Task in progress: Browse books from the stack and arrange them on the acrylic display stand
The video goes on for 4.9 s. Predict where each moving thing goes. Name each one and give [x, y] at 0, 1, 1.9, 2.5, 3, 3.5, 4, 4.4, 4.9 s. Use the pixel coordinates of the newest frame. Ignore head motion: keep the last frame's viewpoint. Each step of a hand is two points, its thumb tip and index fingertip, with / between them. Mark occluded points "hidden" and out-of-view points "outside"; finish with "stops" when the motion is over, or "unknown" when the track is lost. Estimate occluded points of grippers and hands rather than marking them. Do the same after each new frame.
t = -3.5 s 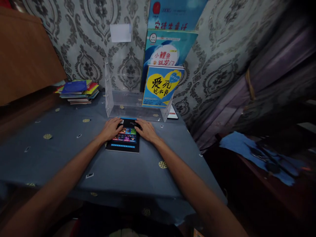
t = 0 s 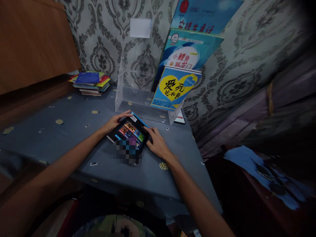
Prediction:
blue book with Earth cover: [129, 134] [134, 131] stops
left hand: [128, 126]/[132, 117] [126, 116]/[128, 113] [131, 122]/[130, 122] [144, 129]/[143, 123] [143, 129]/[143, 123] [134, 121]/[134, 120] [133, 121]/[133, 120] [133, 121]/[133, 120] [142, 137]/[142, 135]
right hand: [148, 140]/[143, 127] [143, 142]/[145, 134] unknown

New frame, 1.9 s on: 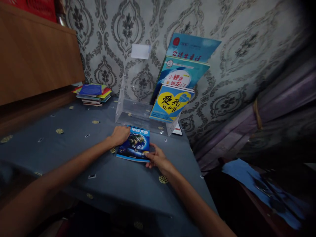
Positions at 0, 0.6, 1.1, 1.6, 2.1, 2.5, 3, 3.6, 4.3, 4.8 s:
left hand: [130, 132]/[129, 132] [142, 140]/[142, 134] [142, 140]/[142, 134] [133, 132]/[133, 131] [132, 132]/[132, 130] [132, 132]/[132, 130] [141, 149]/[141, 146] [144, 163]/[144, 157] [143, 160]/[146, 157] [143, 162]/[145, 157]

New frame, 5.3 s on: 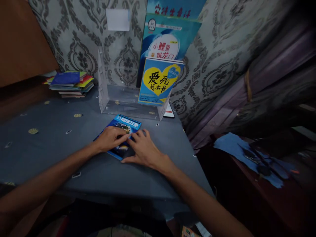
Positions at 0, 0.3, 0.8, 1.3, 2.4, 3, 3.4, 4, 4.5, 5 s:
blue book with Earth cover: [118, 137] [112, 137] [112, 135] [112, 135] [122, 141] [126, 135] [127, 131] [129, 129] [133, 131] [132, 131]
left hand: [130, 137]/[124, 143] [136, 134]/[132, 130] [137, 137]/[134, 133] [138, 137]/[134, 135] [121, 122]/[118, 121] [122, 112]/[118, 115] [119, 107]/[120, 109] [126, 115]/[132, 117] [126, 115]/[131, 119] [122, 117]/[126, 119]
right hand: [121, 162]/[124, 140] [111, 169]/[113, 153] [149, 121]/[144, 124] [145, 124]/[139, 125] [135, 135]/[137, 126] [138, 132]/[142, 118] [139, 129]/[136, 129] [141, 126]/[138, 128] [143, 126]/[140, 126] [143, 123]/[139, 123]

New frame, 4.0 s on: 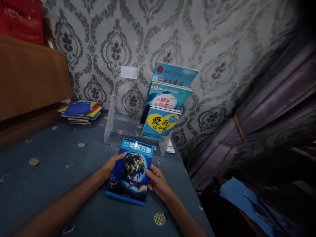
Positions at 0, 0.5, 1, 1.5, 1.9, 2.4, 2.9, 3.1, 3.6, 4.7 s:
blue book with Earth cover: [131, 169] [133, 170] [134, 171] [144, 162] [165, 130] [165, 134] [159, 132] [156, 131] [157, 133] [156, 135]
left hand: [130, 153]/[135, 155] [129, 154]/[134, 156] [125, 153]/[129, 155] [135, 151]/[138, 148] [156, 130]/[156, 122] [153, 130]/[156, 124] [148, 130]/[147, 126] [147, 129]/[146, 125] [146, 130]/[145, 127] [144, 133]/[142, 132]
right hand: [144, 169]/[140, 167] [145, 167]/[142, 164] [146, 165]/[141, 162] [157, 160]/[151, 156] [177, 136]/[172, 130] [174, 137]/[171, 132] [168, 136]/[167, 134] [166, 136]/[165, 133] [166, 138]/[166, 136] [169, 141]/[169, 133]

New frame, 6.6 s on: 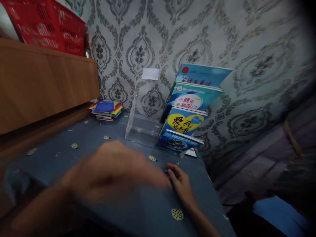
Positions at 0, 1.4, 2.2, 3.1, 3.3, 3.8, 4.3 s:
thin indigo booklet: [104, 106] hidden [143, 187] [143, 193] [143, 192] [144, 188] [147, 187]
right hand: [168, 168]/[165, 165] [147, 169]/[143, 166] [146, 173]/[143, 168] [157, 167]/[153, 161] [153, 169]/[153, 161] [153, 168]/[152, 161] [145, 176]/[147, 161]

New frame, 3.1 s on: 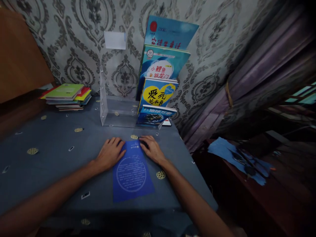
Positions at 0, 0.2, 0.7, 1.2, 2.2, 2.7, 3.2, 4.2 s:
thin indigo booklet: [131, 170] [131, 170] [132, 166] [134, 165] [131, 163] [129, 165] [129, 165] [131, 166]
left hand: [125, 150]/[124, 144] [128, 151]/[120, 143] [127, 144]/[127, 139] [131, 146]/[132, 145] [120, 142]/[123, 142] [123, 142]/[122, 143] [132, 154]/[133, 155] [128, 149]/[122, 140]
right hand: [140, 144]/[136, 139] [137, 147]/[136, 139] [137, 146]/[135, 140] [130, 156]/[130, 141] [142, 142]/[137, 137] [141, 143]/[137, 142] [140, 144]/[136, 143] [139, 147]/[136, 142]

